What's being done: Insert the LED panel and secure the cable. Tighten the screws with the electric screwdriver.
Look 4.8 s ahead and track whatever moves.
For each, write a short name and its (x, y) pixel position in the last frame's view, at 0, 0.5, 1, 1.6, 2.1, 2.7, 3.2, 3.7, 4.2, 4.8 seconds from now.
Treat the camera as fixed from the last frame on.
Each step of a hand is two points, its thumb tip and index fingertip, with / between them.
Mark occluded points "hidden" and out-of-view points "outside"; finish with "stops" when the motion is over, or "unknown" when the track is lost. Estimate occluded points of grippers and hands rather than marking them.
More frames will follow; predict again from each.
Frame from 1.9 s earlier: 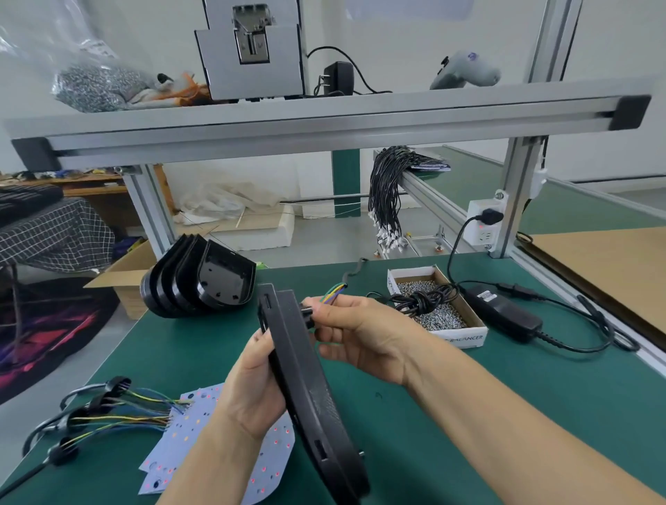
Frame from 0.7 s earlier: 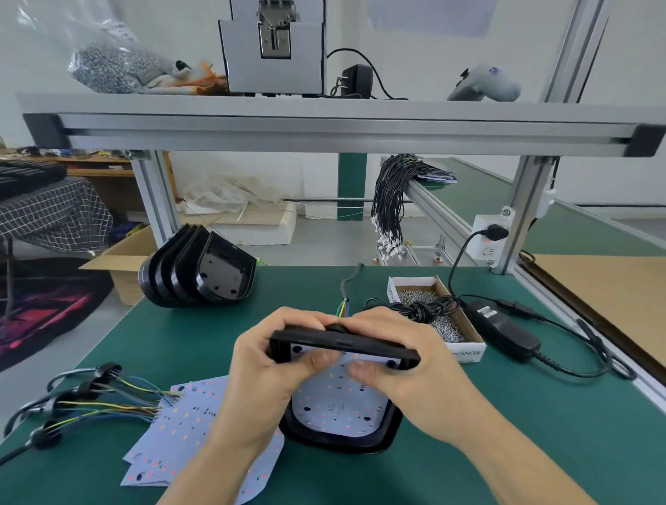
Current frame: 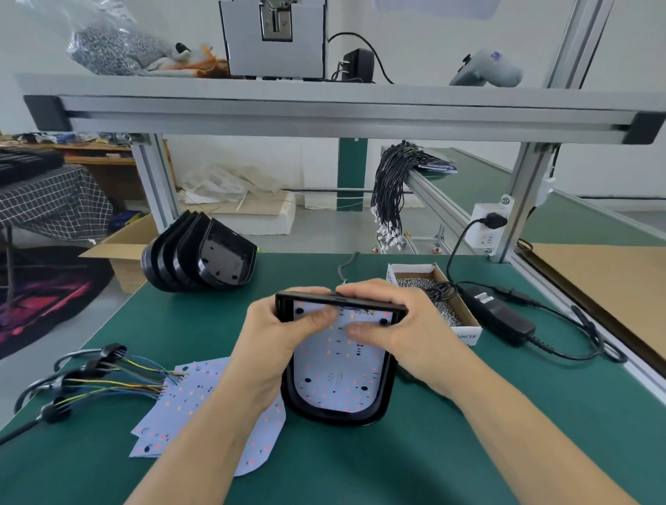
black housing with LED panel and cable: (339, 358) (330, 342) (329, 371) (339, 389) (337, 391) (337, 389) (339, 390) (345, 390) (342, 388) (352, 381)
teal electric screwdriver: hidden hidden (450, 379) (450, 379) (416, 363) (548, 266) (600, 261) (592, 249) (619, 241) (630, 240)
left hand: (336, 317)/(337, 298) (320, 287)/(319, 286) (327, 308)/(302, 312) (323, 354)/(311, 347) (318, 359)/(302, 351) (318, 354)/(303, 353) (331, 350)/(276, 322) (359, 352)/(342, 365) (350, 359)/(349, 351) (386, 308)/(395, 311)
right hand: (345, 330)/(333, 293) (345, 322)/(344, 309) (345, 327)/(345, 343) (350, 342)/(357, 342) (414, 382)/(416, 357) (505, 279)/(515, 260) (548, 266)/(572, 257) (542, 255)/(557, 240) (547, 246)/(581, 240) (545, 246)/(578, 239)

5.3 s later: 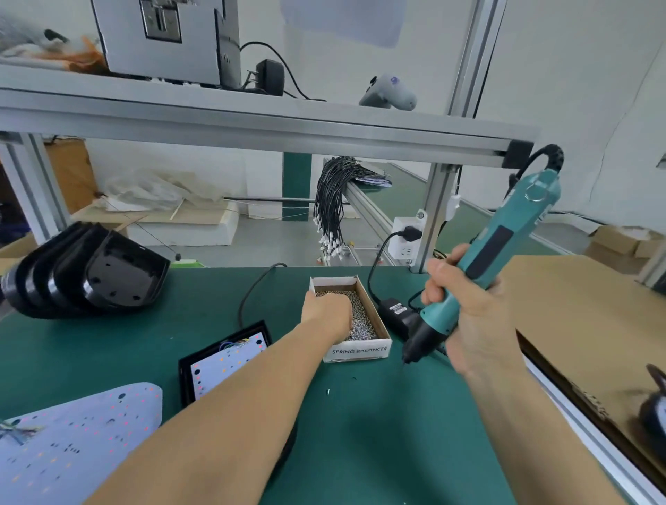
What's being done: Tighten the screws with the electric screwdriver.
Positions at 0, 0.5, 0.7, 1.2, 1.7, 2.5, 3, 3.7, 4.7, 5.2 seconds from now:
black housing with LED panel and cable: (234, 380) (234, 380) (234, 380) (234, 380) (234, 380) (234, 380) (234, 380) (226, 406) stops
teal electric screwdriver: (484, 263) (469, 260) (472, 261) (455, 230) (413, 230) (407, 259) (402, 267) (344, 269) (306, 272) (295, 270)
small silver screw: hidden hidden hidden (299, 329) (280, 338) (285, 351) (281, 343) (275, 350) (264, 355) (261, 358)
left hand: (341, 322)/(344, 324) (330, 318)/(340, 325) (336, 310)/(341, 319) (298, 333)/(300, 336) (278, 345)/(285, 349) (281, 356)/(287, 360) (202, 331)/(187, 339) (245, 374)/(223, 374) (245, 376)/(222, 377) (246, 372)/(216, 375)
right hand: (420, 266)/(450, 263) (413, 263)/(437, 259) (412, 266)/(440, 261) (403, 216)/(430, 225) (370, 213)/(398, 223) (358, 248)/(384, 256) (362, 248)/(387, 264) (312, 263)/(327, 269) (275, 276)/(293, 275) (271, 299)/(277, 283)

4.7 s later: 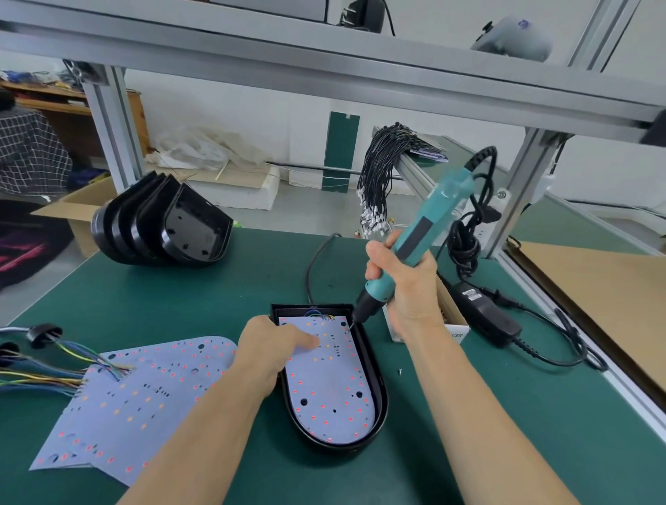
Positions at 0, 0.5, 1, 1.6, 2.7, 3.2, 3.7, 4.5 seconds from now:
teal electric screwdriver: (412, 245) (406, 241) (570, 241) (630, 247) (512, 232) (474, 229) stops
small silver screw: hidden hidden hidden hidden (332, 308) (312, 302) stops
left hand: (316, 344)/(290, 341) (317, 340)/(288, 339) (302, 321)/(271, 305) (409, 302)/(412, 311) (325, 306)/(337, 303) (306, 310)/(315, 304) (303, 307)/(313, 306) (321, 313)/(319, 308)
right hand: (366, 246)/(384, 247) (364, 270)/(370, 254) (574, 208)/(539, 218) (645, 208)/(609, 234) (544, 197)/(478, 213) (412, 206)/(438, 221) (415, 205)/(446, 222) (419, 198)/(446, 217)

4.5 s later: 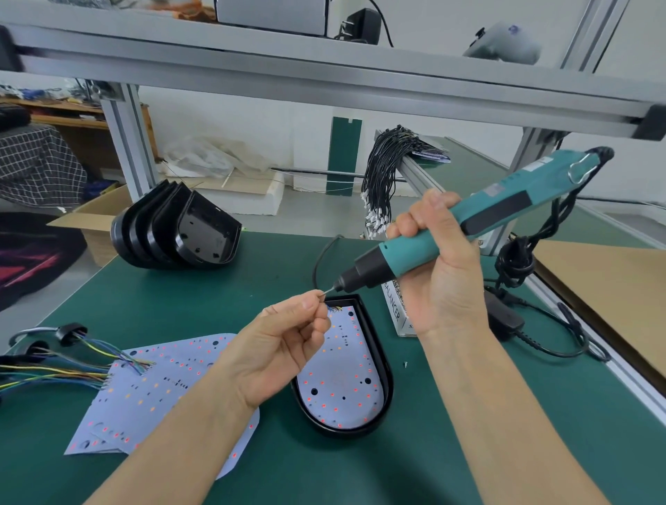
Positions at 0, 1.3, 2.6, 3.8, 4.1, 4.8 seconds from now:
teal electric screwdriver: (470, 221) (463, 247) (467, 247) (392, 261) (388, 255) (349, 232)
small silver screw: (323, 294) (320, 296) (319, 285) (299, 327) (298, 328) (292, 328)
left hand: (328, 304)/(326, 301) (316, 300)/(324, 297) (332, 300)/(330, 272) (321, 349)/(310, 346) (317, 349)/(312, 336) (318, 349)/(308, 346)
right hand: (416, 195)/(442, 212) (420, 219)/(439, 237) (426, 213)/(445, 231) (352, 247)/(373, 257) (346, 245)/(365, 253) (314, 241)/(328, 239)

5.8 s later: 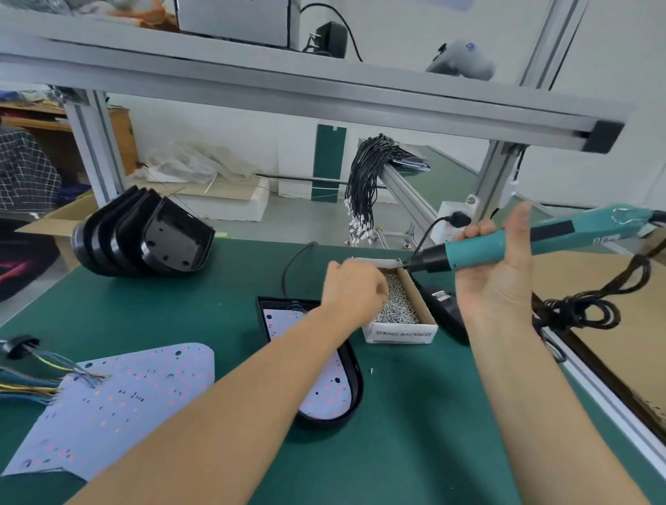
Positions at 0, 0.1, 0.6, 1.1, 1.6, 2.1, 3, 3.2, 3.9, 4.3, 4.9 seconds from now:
teal electric screwdriver: (529, 238) (531, 238) (538, 245) (472, 243) (441, 236) (438, 239) (436, 268) (436, 276) (448, 278) (422, 316) (409, 312)
small silver screw: hidden hidden hidden (320, 298) (298, 307) (298, 309) (314, 309) (319, 316) (322, 315) (321, 386) (313, 393)
left hand: (382, 287)/(386, 292) (384, 299)/(388, 309) (387, 302)/(394, 310) (312, 316)/(323, 304) (293, 321)/(302, 309) (293, 321)/(300, 308) (310, 318)/(313, 313) (313, 325)/(316, 320) (296, 324)/(292, 287) (318, 376)/(290, 354) (306, 384)/(289, 362)
right hand: (518, 204)/(499, 220) (520, 204)/(502, 216) (525, 210)/(506, 226) (501, 210)/(456, 223) (462, 203)/(425, 216) (454, 204)/(421, 221) (459, 233)/(427, 251) (461, 241)/(427, 257) (479, 241)/(444, 261) (430, 287)/(412, 299) (402, 291)/(393, 294)

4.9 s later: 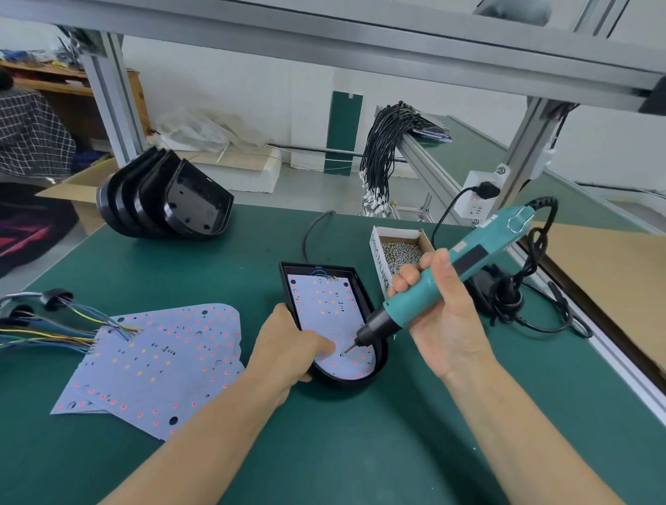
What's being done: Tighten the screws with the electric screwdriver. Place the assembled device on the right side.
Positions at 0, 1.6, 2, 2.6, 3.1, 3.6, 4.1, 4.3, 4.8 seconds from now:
black housing with LED panel and cable: (332, 323) (362, 311) (420, 280) (497, 240) (387, 238) (357, 252) (464, 251) (532, 261) outside
teal electric screwdriver: (447, 275) (396, 336) stops
left hand: (330, 346)/(312, 325) (356, 341)/(340, 299) (322, 210)/(361, 231) (270, 291)/(273, 282) (268, 245)/(316, 233) (325, 199)/(353, 194) (448, 221)/(388, 175) (495, 229)/(493, 230) outside/(632, 273)
right hand: (442, 253)/(425, 260) (420, 255)/(378, 272) unknown

